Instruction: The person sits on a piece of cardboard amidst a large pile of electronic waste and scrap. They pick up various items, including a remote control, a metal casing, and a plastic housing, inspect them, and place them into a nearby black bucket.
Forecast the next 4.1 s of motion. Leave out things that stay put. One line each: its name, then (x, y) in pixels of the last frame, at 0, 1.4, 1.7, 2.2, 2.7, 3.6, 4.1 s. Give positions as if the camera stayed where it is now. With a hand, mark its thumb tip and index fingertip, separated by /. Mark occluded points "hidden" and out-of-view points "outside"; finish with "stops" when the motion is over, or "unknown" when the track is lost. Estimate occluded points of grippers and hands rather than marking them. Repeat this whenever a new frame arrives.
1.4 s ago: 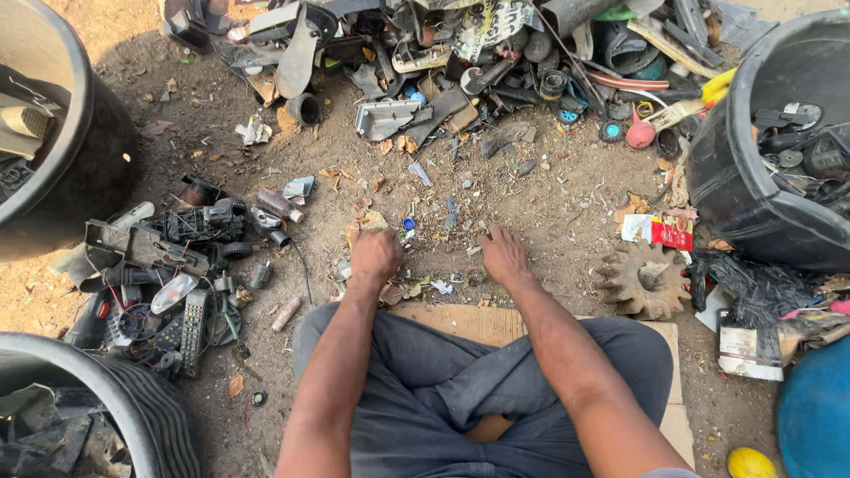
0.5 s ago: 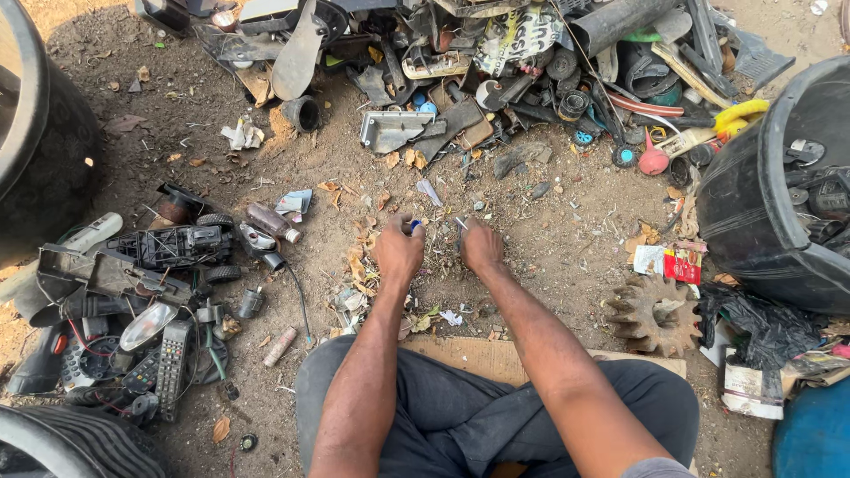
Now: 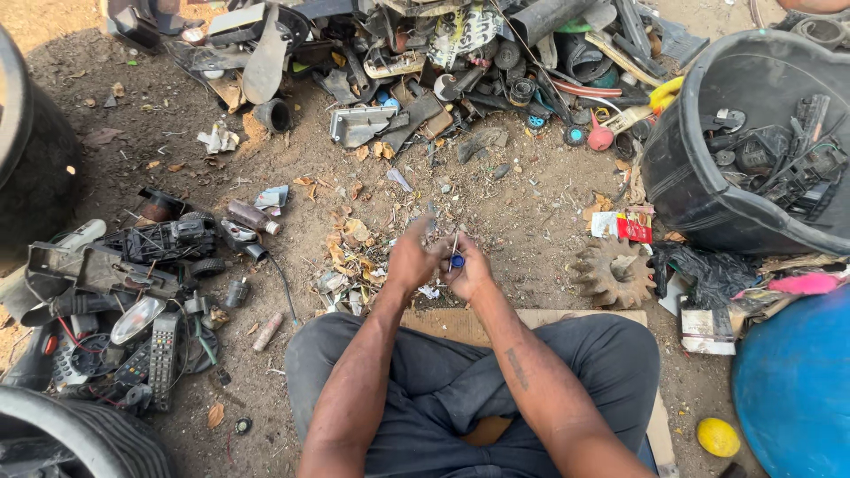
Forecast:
left hand: (445, 242)/(429, 212) (493, 302)/(492, 292) (423, 281)/(421, 284) (421, 246)/(416, 240) (427, 235)/(426, 236) (405, 216)/(402, 214) (364, 213)/(355, 204)
right hand: (458, 241)/(449, 242) (799, 424)/(835, 409) (497, 260)/(496, 250) (487, 240)/(485, 238) (461, 217)/(459, 216) (712, 257)/(712, 259) (501, 230)/(506, 227)

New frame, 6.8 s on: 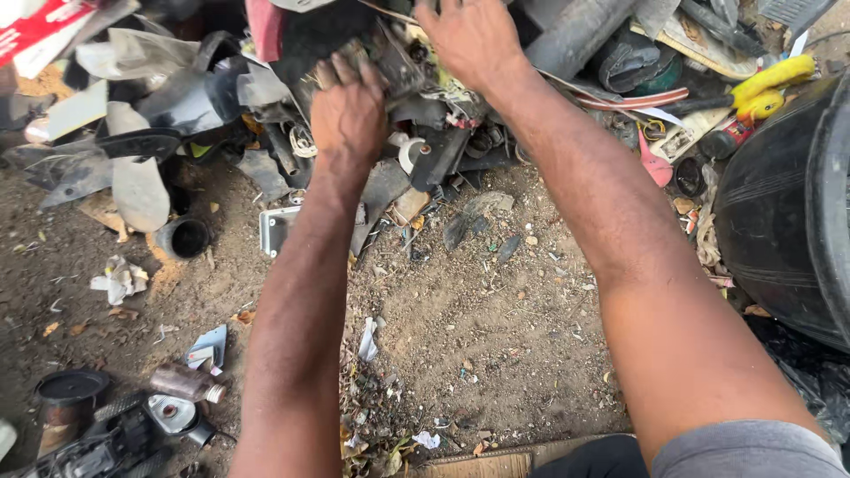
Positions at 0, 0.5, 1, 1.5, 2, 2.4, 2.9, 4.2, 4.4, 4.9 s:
grey rectangular casing with round hole: hidden (360, 224) (354, 393) (345, 386) (364, 353) outside outside (360, 419) (341, 404) (363, 433)
large curved grey plastic panel: hidden (488, 155) (488, 155) (488, 155) (503, 258) (553, 297) outside hidden hidden outside
dark plastic panel with yellow printed label: hidden (484, 210) (508, 395) (504, 418) (504, 418) (504, 418) (504, 418) (513, 274) (446, 314) (419, 334)
thin long rod: hidden (415, 148) (415, 148) (540, 133) hidden hidden hidden hidden hidden hidden
left hand: (367, 94)/(354, 62) (398, 292)/(397, 252) (380, 441)/(372, 399) (324, 405)/(314, 383) (356, 380)/(351, 360) outside/(417, 432) outside (342, 411)/(313, 401) (334, 392)/(324, 381) (356, 420)/(360, 383)

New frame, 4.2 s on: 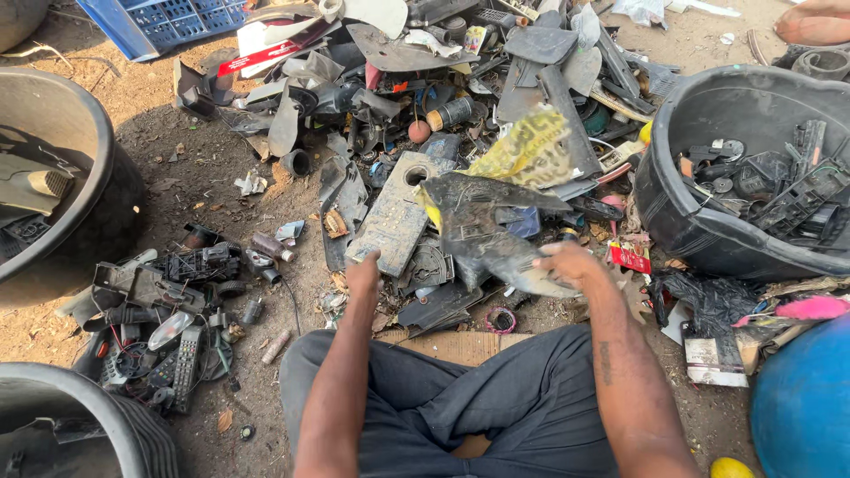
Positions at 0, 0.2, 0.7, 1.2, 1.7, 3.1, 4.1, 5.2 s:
grey rectangular casing with round hole: (394, 214) (383, 222) (395, 218) (390, 210) outside outside (143, 342) (127, 349)
dark plastic panel with yellow printed label: (502, 206) (454, 210) (435, 221) (385, 232) outside outside stops
dusty grey square plastic plate: (428, 266) (428, 266) (428, 266) (428, 266) (428, 266) (428, 266) (428, 266) (382, 248)
left hand: (376, 255)/(357, 257) (371, 255)/(364, 258) (384, 253)/(390, 250) (370, 269)/(360, 255) outside outside (152, 364)/(133, 370) (363, 248)/(368, 241)
right hand: (534, 267)/(532, 259) (493, 274)/(491, 278) (444, 277)/(436, 285) (448, 268)/(437, 276) (439, 270)/(434, 271) (432, 283)/(432, 278) (441, 283)/(440, 275) (423, 259)/(433, 237)

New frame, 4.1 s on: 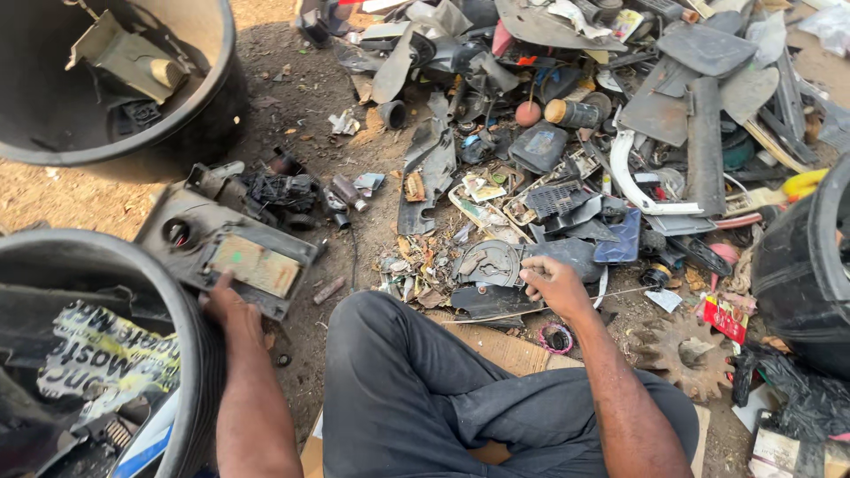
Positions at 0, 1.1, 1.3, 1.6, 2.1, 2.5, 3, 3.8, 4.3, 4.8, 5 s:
dusty grey square plastic plate: (491, 263) (465, 219) (527, 240) (546, 237) (581, 231) (550, 230) (678, 231) (640, 221) (536, 236) (572, 226) (613, 218)
long curved black plastic fragment: (428, 166) (428, 166) (428, 166) (428, 165) (451, 152) (516, 225) (615, 236) (587, 224) (500, 248) (535, 231) (573, 229)
black plastic grille piece: (555, 200) (555, 200) (555, 200) hidden hidden hidden (575, 186) (545, 197) (534, 214) (523, 234) (558, 214)
dirty white remote control shell: (481, 212) (481, 212) (481, 212) (481, 212) (481, 212) (481, 212) (481, 212) (481, 212) (481, 212) (488, 189) (487, 186)
left hand: (230, 272)/(211, 271) (453, 215)/(458, 209) (446, 213)/(443, 208) (413, 211)/(409, 210) (431, 204)/(425, 201) (514, 269)/(505, 258) (562, 198)/(540, 170) (516, 205)/(513, 190) (482, 256)/(480, 240) (476, 232)/(470, 223) (474, 239)/(468, 229)
right hand: (524, 273)/(523, 264) (514, 244)/(529, 223) (535, 243)/(541, 245) (556, 239)/(563, 239) (587, 236)/(589, 231) (554, 239)/(569, 231) (668, 228)/(695, 223) (639, 226)/(648, 216) (538, 247)/(538, 241) (571, 233)/(571, 224) (598, 235)/(599, 222)

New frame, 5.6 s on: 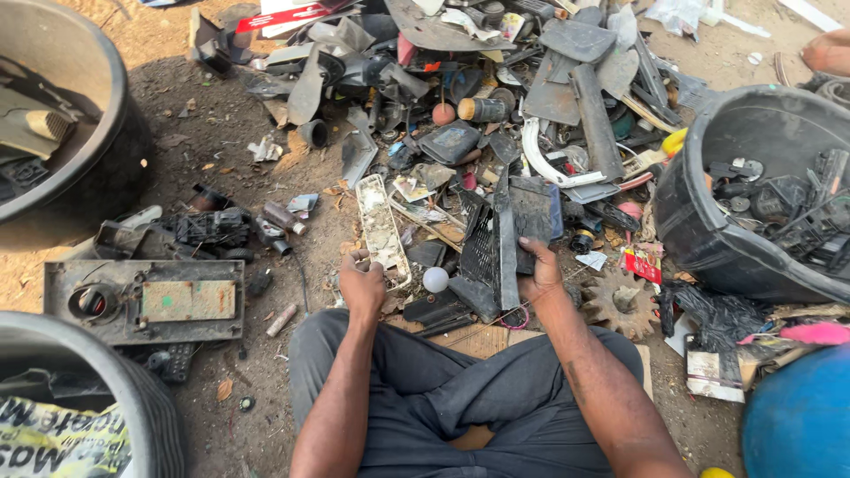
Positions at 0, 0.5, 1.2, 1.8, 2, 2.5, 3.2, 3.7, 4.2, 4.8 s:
dusty grey square plastic plate: (529, 226) (418, 242) (188, 272) (47, 474) stops
long curved black plastic fragment: (506, 242) (375, 262) (97, 312) (84, 474) stops
black plastic grille piece: (481, 252) (354, 267) outside (41, 141) (60, 155) stops
dirty white remote control shell: (381, 228) (371, 231) (356, 235) (387, 215) (414, 226) (420, 248) (424, 205) stops
flat dark grey plastic cover: (475, 295) (475, 295) (475, 295) (475, 295) (492, 292) (520, 275) (445, 253) (404, 240) (398, 244) (407, 243)
narrow dark plastic strip: hidden hidden hidden hidden hidden hidden (521, 255) (506, 272) (502, 271) (487, 244)
left hand: (377, 264)/(368, 253) (374, 257)/(361, 251) (359, 259)/(349, 252) (387, 262)/(380, 249) (397, 268)/(391, 255) (399, 274)/(395, 265) (430, 261)/(413, 243) (396, 250)/(385, 238) (384, 247)/(376, 240) (393, 244)/(386, 236)
right hand: (523, 240)/(514, 232) (395, 272)/(390, 254) (132, 317)/(138, 306) (427, 271)/(433, 247) (501, 286)/(515, 257) (500, 307)/(489, 267) (482, 290)/(482, 264) (506, 261)/(506, 252) (504, 248)/(501, 236) (486, 236)/(489, 215)

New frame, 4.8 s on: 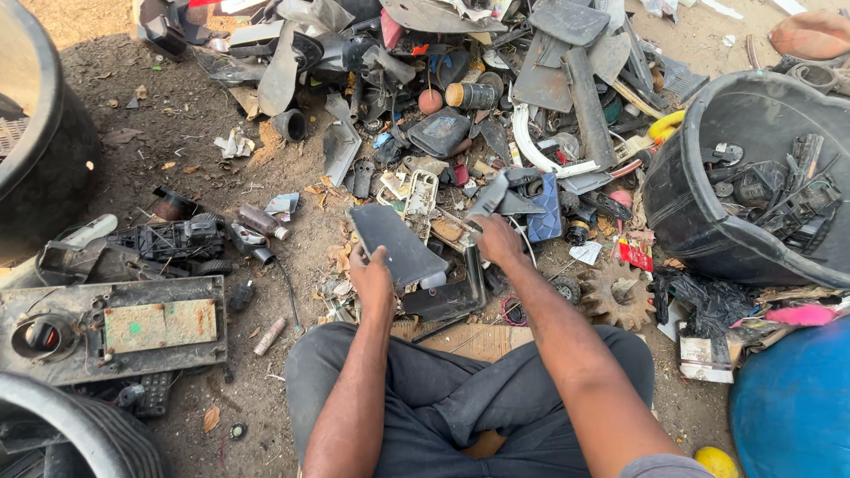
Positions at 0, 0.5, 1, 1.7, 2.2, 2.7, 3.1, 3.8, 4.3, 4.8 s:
dirty white remote control shell: (420, 199) (420, 199) (420, 199) (420, 199) (420, 199) (420, 199) (420, 199) (420, 199) (420, 199) (413, 225)
flat dark grey plastic cover: (396, 244) (425, 243) (427, 243) (450, 272) (460, 289) (397, 285) (218, 335) (151, 406) (146, 242) hidden
narrow dark plastic strip: (475, 242) (436, 268) (437, 268) hidden hidden hidden hidden hidden hidden hidden
angular grey plastic bracket: (489, 197) (418, 237) (422, 237) (425, 252) (428, 270) (363, 258) (187, 304) (200, 376) (190, 225) hidden
left hand: (381, 246)/(372, 237) (397, 229)/(400, 229) (403, 227)/(403, 227) (443, 272)/(425, 253) (433, 284)/(432, 264) (359, 280)/(368, 278) (184, 336)/(187, 329) (147, 397)/(137, 386) (116, 242)/(128, 229) (397, 249)/(379, 232)
right hand: (474, 233)/(476, 211) (493, 222)/(494, 197) (513, 211)/(506, 201) (469, 320)/(456, 271) (470, 290)/(468, 274) (473, 266)/(468, 256) (444, 272)/(440, 260) (448, 278)/(445, 264) (446, 284)/(445, 269) (475, 264)/(480, 252)

